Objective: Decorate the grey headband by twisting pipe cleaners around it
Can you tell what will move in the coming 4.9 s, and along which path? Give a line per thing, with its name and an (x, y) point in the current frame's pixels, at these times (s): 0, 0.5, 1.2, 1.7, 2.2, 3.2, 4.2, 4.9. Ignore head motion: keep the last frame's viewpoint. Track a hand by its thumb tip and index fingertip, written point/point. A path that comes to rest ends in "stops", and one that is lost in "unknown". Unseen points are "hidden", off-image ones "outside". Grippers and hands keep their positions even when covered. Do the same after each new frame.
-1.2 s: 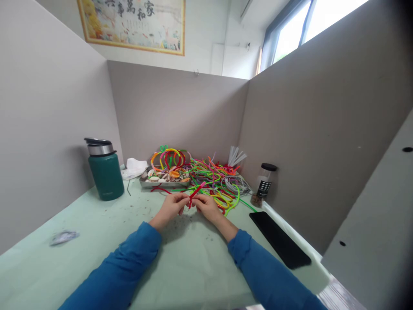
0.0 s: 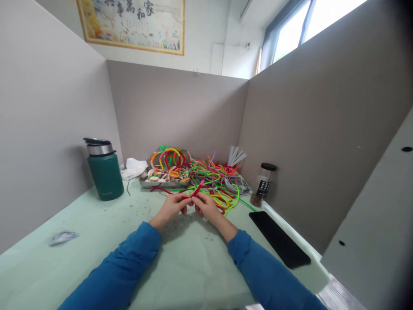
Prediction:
left hand: (192, 199)/(193, 204) (194, 201)/(193, 209) (194, 205)/(191, 212) (192, 204)/(189, 211) (188, 206)/(187, 211) (189, 203)/(191, 202) (189, 203)/(192, 207) (190, 204)/(190, 210)

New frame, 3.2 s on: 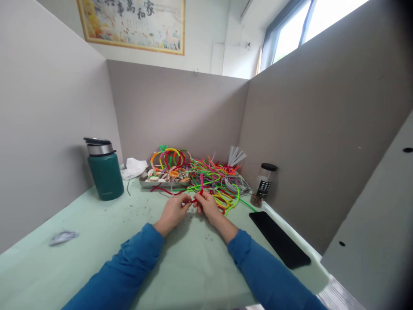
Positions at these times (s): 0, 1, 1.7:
left hand: (190, 203)/(192, 202) (189, 204)/(192, 207) (191, 204)/(190, 211)

